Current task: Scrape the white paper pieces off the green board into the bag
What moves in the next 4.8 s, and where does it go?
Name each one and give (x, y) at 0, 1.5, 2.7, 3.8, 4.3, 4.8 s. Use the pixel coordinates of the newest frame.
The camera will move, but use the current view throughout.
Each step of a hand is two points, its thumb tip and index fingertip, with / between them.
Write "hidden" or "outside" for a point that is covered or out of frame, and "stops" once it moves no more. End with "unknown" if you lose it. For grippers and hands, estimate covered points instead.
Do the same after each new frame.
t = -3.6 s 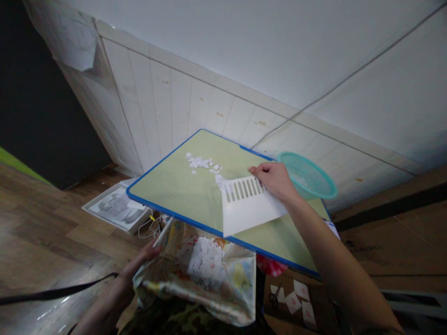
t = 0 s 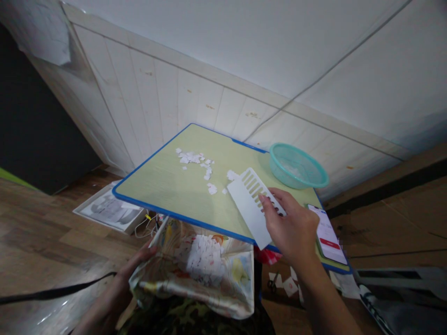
white slotted plastic scraper: (254, 205) (300, 191) (247, 193) (242, 199) (247, 201) (249, 204)
right hand: (266, 198)/(266, 193) (319, 183)/(327, 182) (256, 193)/(254, 187) (253, 199)/(250, 193) (257, 197)/(255, 192) (260, 199)/(258, 195)

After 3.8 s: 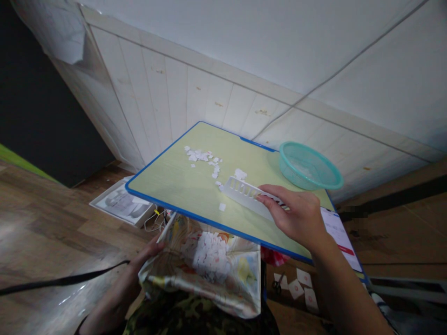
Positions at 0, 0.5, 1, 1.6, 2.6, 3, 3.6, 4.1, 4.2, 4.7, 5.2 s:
white slotted plastic scraper: (251, 198) (256, 201) (258, 204) (263, 204) (255, 205) (249, 207) (232, 221) (251, 204) (261, 201) (250, 197) (249, 197)
right hand: (263, 198)/(260, 193) (267, 197)/(264, 192) (270, 199)/(268, 195) (276, 203)/(272, 196) (269, 208)/(266, 201) (262, 209)/(257, 204) (257, 231)/(245, 222) (275, 219)/(269, 213) (280, 214)/(274, 206) (268, 206)/(262, 199) (267, 202)/(263, 195)

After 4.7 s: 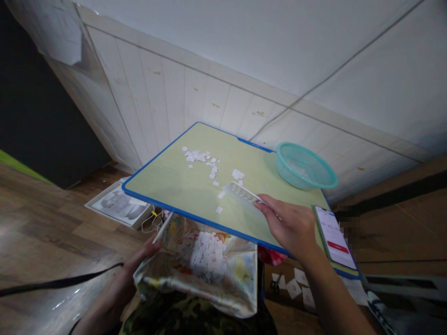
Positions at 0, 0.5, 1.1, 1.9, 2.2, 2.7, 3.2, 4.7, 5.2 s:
white slotted plastic scraper: (247, 197) (246, 197) (246, 197) (247, 193) (240, 186) (233, 197) (238, 198) (232, 194) (239, 190)
right hand: (264, 205)/(259, 199) (264, 201)/(259, 195) (263, 202)/(258, 196) (261, 195)/(257, 188) (253, 191)/(249, 185) (254, 204)/(246, 198) (260, 205)/(253, 199) (250, 202)/(244, 197) (258, 200)/(251, 193)

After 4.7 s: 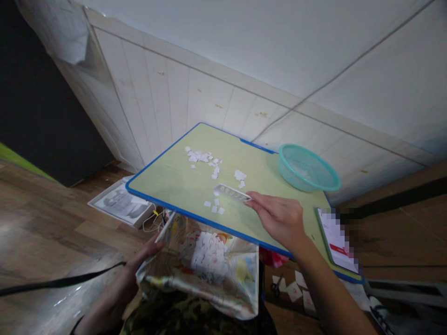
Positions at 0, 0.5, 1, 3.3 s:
white slotted plastic scraper: (235, 195) (241, 191) (226, 222) (249, 231)
right hand: (253, 203)/(247, 198) (260, 202)/(254, 194) (254, 232)/(247, 225) (278, 248)/(271, 239)

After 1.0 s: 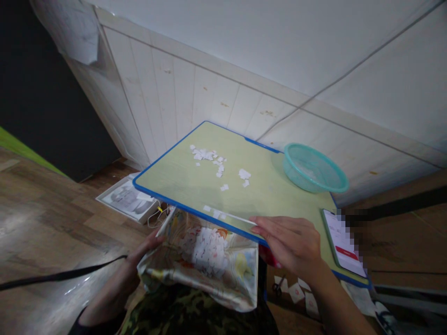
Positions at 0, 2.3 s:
white slotted plastic scraper: (230, 220) (253, 229)
right hand: (258, 230)/(252, 223) (283, 248)/(276, 238)

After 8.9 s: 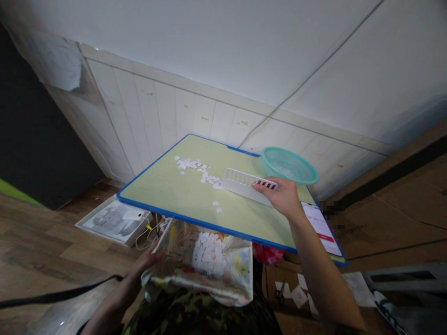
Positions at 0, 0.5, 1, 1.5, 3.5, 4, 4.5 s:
white slotted plastic scraper: (248, 186) (258, 185) (252, 196) (243, 196) (250, 198) (250, 202) (246, 198)
right hand: (254, 185)/(256, 185) (264, 184)/(265, 185) (259, 194)/(260, 195) (250, 195)/(251, 196) (258, 199)/(259, 199) (257, 204)/(257, 204) (254, 202)/(250, 202)

